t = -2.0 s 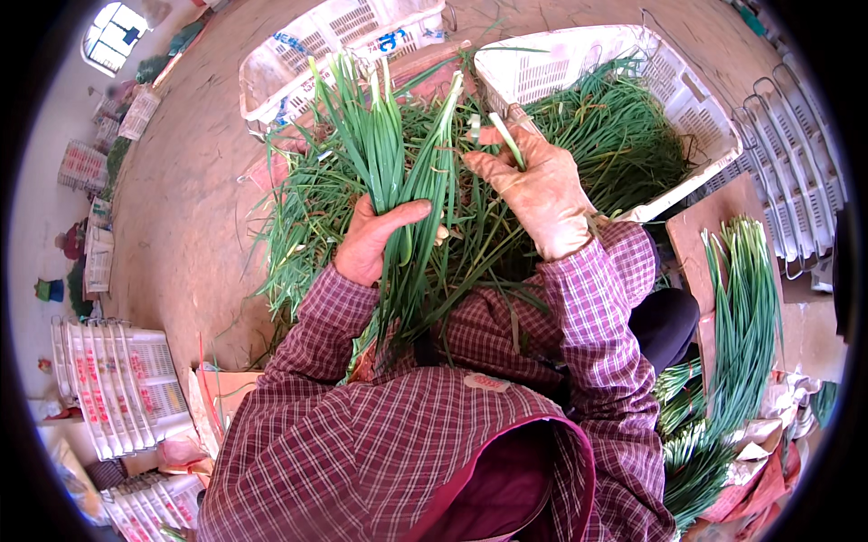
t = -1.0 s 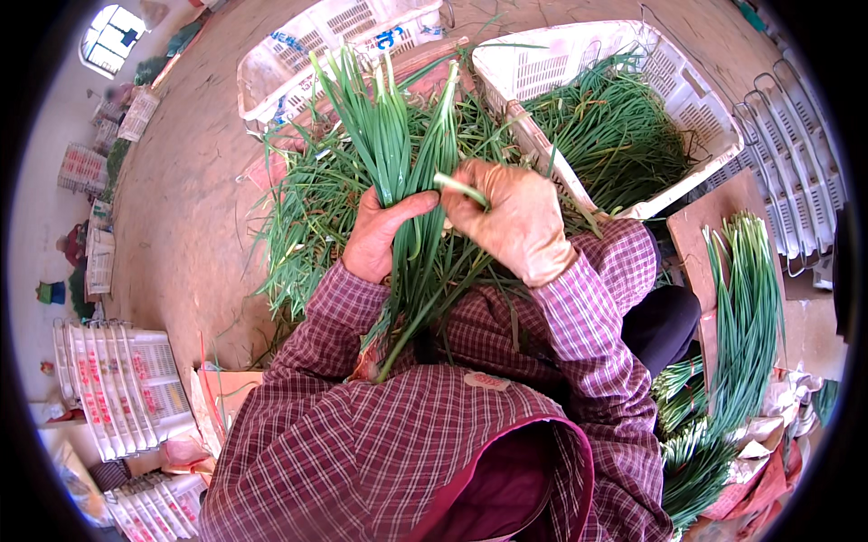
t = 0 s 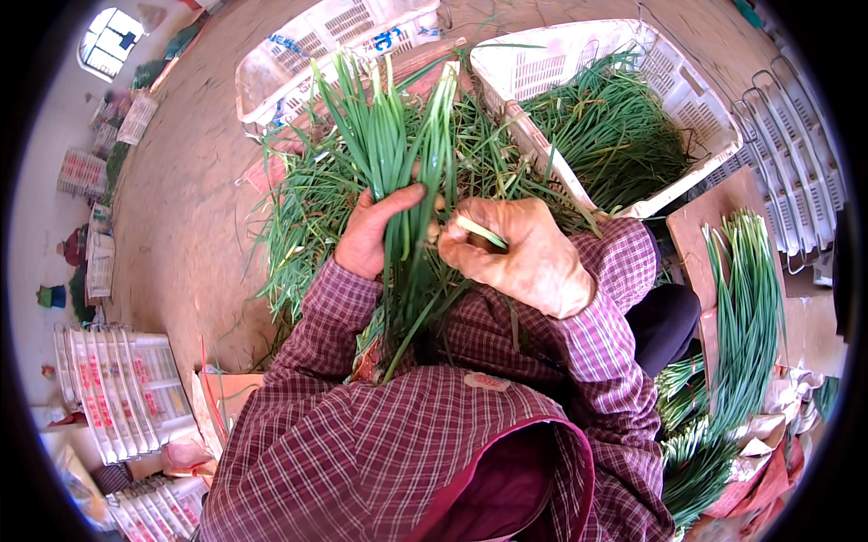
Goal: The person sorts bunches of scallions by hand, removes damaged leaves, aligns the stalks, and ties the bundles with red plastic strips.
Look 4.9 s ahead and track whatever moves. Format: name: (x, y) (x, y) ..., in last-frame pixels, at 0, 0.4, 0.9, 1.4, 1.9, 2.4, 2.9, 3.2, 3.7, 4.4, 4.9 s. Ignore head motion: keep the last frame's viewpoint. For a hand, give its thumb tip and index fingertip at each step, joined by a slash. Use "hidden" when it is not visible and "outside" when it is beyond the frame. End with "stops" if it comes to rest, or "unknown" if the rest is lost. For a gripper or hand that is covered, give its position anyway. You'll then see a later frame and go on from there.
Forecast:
handful of scallions: (403, 179) (402, 182) (403, 190) (382, 181) (420, 184) (386, 185) (410, 194) (427, 189) (393, 182) (419, 192) (399, 193)
left hand: (415, 189)/(423, 167) (403, 194)/(432, 195) (411, 212)/(427, 198) (420, 207)/(439, 192) (435, 210)/(460, 202) (399, 180)/(398, 163) (426, 174)/(422, 154) (435, 153)/(438, 140) (416, 160)/(415, 149) (440, 161)/(445, 151) (426, 168)/(428, 164)
right hand: (458, 238)/(458, 228) (495, 134)/(488, 115) (512, 143)/(510, 117) (678, 102)/(656, 97) (455, 120)/(457, 114) (641, 78)/(631, 76) (459, 125)/(463, 119) (467, 134)/(470, 126) (581, 87)/(575, 89) (461, 130)/(463, 121) (512, 111)/(514, 113)

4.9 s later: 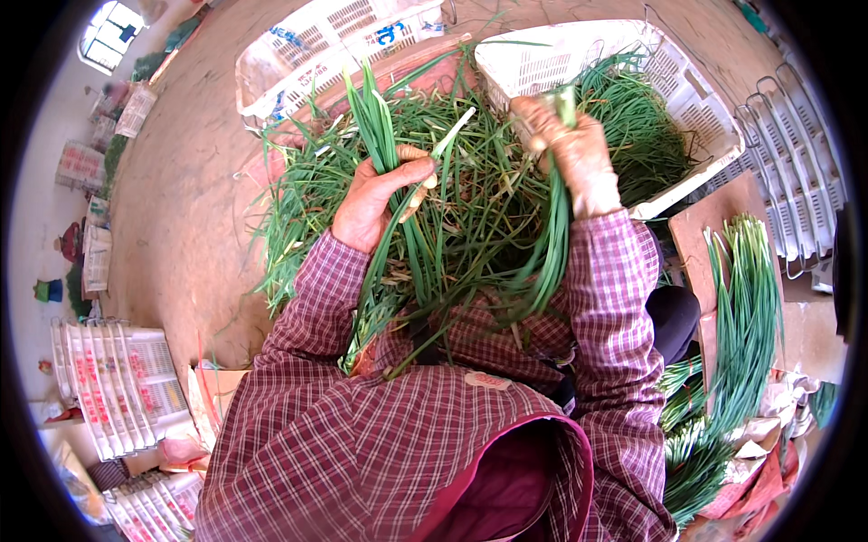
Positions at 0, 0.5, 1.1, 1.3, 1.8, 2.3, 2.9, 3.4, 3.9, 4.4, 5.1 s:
handful of scallions: (400, 190) (397, 195) (432, 170) (430, 170) (529, 191) (608, 181) (634, 136) (541, 193) (559, 224) (433, 12) (502, 54)
left hand: (428, 165)/(430, 161) (427, 163)/(429, 159) (463, 168)/(476, 172) (452, 161)/(468, 163) (462, 171)/(485, 194) (435, 145)/(444, 157) (348, 190)/(342, 160) (614, 139)/(589, 67) (616, 139)/(617, 127) unknown
right hand: (517, 109)/(519, 111) (513, 120)/(516, 112) (469, 126)/(470, 121) (476, 122)/(473, 125) (504, 83)/(496, 80) (621, 67)/(613, 67) (714, 61)/(692, 54) (598, 66)/(581, 62) (604, 81)/(615, 17) (571, 195)/(572, 173) (598, 103)/(599, 87)

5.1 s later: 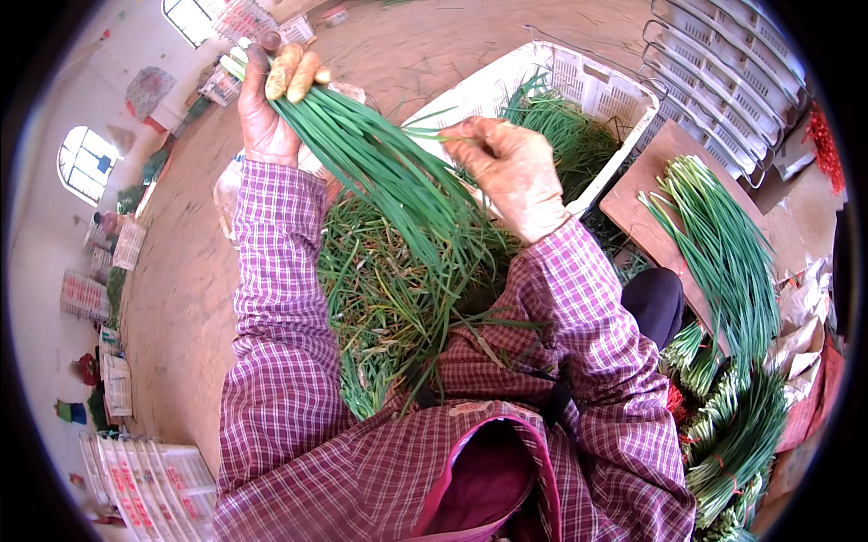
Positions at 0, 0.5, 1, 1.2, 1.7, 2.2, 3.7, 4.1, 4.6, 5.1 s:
handful of scallions: (366, 152) (337, 191) (410, 105) (614, 118) (734, 201) (720, 191) hidden hidden hidden hidden
large bundle of scallions: (726, 251) (726, 251) (726, 251) (726, 251) (726, 251) (726, 251) (720, 233) (712, 231) (712, 240) (719, 232)
left hand: (242, 52)/(265, 49) (331, 113)/(335, 88) (362, 13)/(379, 10) (597, 13)/(624, 19) (681, 176)/(681, 170) (682, 189)/(683, 183) (696, 180)/(706, 170) (679, 171)/(673, 171) (661, 236)/(719, 205) (679, 222)/(711, 198)
right hand: (454, 148)/(454, 135) (569, 101)/(564, 93) (464, 198)/(520, 86) (593, 151)/(625, 92) (737, 220)/(747, 198) (717, 205)/(725, 191) (690, 226)/(704, 188) (697, 223)/(712, 191) (698, 218)/(712, 198) (709, 259)/(705, 238)

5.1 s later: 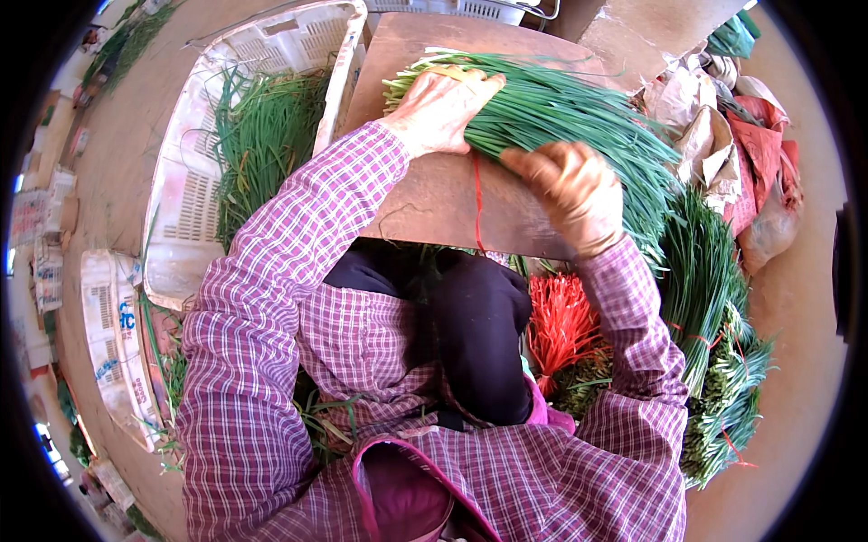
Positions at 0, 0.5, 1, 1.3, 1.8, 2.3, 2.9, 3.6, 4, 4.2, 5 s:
large bundle of scallions: (536, 119) (560, 129) (577, 141) (571, 143) (571, 155) (563, 149) (548, 221) (534, 215) (538, 222) (535, 222) (545, 201)
red plastic strip: (477, 201) (511, 119) (522, 115) (515, 121) (503, 142) (495, 154) (497, 237) (487, 226) (489, 230) (489, 232) (488, 206)
left hand: (470, 139)/(501, 82) (466, 141)/(498, 85) (498, 64)/(476, 69) (490, 88)/(482, 90) (480, 59)/(477, 63) (543, 104)/(540, 102) (507, 170)/(501, 161) (491, 173)/(496, 166) (481, 231)/(499, 179) (484, 233)/(497, 180) (452, 226)/(455, 149)
right hand: (534, 175)/(513, 154) (509, 105)/(516, 96) (502, 111)/(509, 108) (503, 122)/(504, 113) (506, 127)/(507, 113) (503, 162)/(507, 152) (497, 213)/(511, 207) (492, 196)/(507, 192) (494, 204)/(508, 200) (507, 205)/(529, 200) (473, 146)/(479, 146)

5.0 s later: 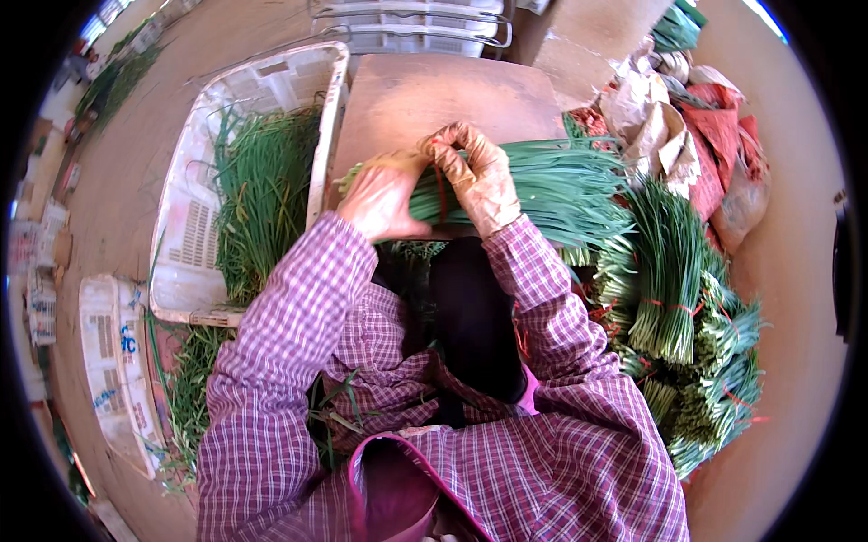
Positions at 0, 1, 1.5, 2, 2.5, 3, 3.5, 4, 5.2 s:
large bundle of scallions: (495, 187) (501, 152) (519, 152) (441, 125) (447, 31) (459, 68) (504, 163) (506, 165) (507, 137)
red plastic strip: (441, 176) (456, 114) (457, 111) (460, 159) (479, 73) (482, 118) (519, 133) (479, 149) (501, 167)
left hand: (425, 226)/(421, 163) (477, 135)/(467, 139) (470, 132)/(461, 133) (376, 192)/(446, 215) outside (481, 139)/(433, 56) (490, 157)/(452, 82) (437, 200)/(429, 143) (459, 174)/(455, 125)
right hand: (433, 152)/(438, 152) (482, 109)/(480, 100) (475, 111)/(470, 108) (512, 86)/(491, 83) (558, 21)/(526, 18) (513, 100)/(496, 98) (498, 131)/(486, 126) (464, 103)/(454, 107) (479, 221)/(473, 207)

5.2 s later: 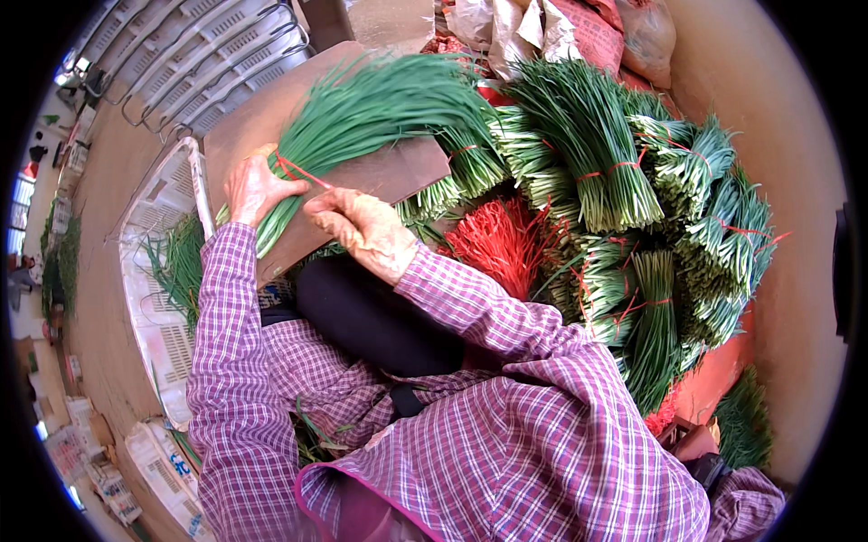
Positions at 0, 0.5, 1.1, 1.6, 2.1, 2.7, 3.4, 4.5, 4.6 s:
large bundle of scallions: (346, 119) (532, 93) (430, 99) (421, 104) stops
red plastic strip: (292, 169) (500, 120) (441, 145) (437, 157) (441, 149) (441, 149) (441, 149) hidden hidden
left hand: (303, 186)/(279, 148) (444, 141)/(409, 102) (256, 231)/(250, 216) (266, 254)/(270, 242) (243, 262)/(246, 252) (237, 259)/(239, 253) (234, 259)/(236, 254) (199, 340)/(198, 326) (201, 344)/(201, 331)
right hand: (323, 219)/(318, 208) (519, 107)/(546, 110) (427, 165)/(453, 130) (428, 173)/(457, 147) (441, 146)/(456, 136) (422, 97)/(431, 99) (458, 76)/(452, 77) (472, 197)/(473, 197) (479, 158)/(479, 159)

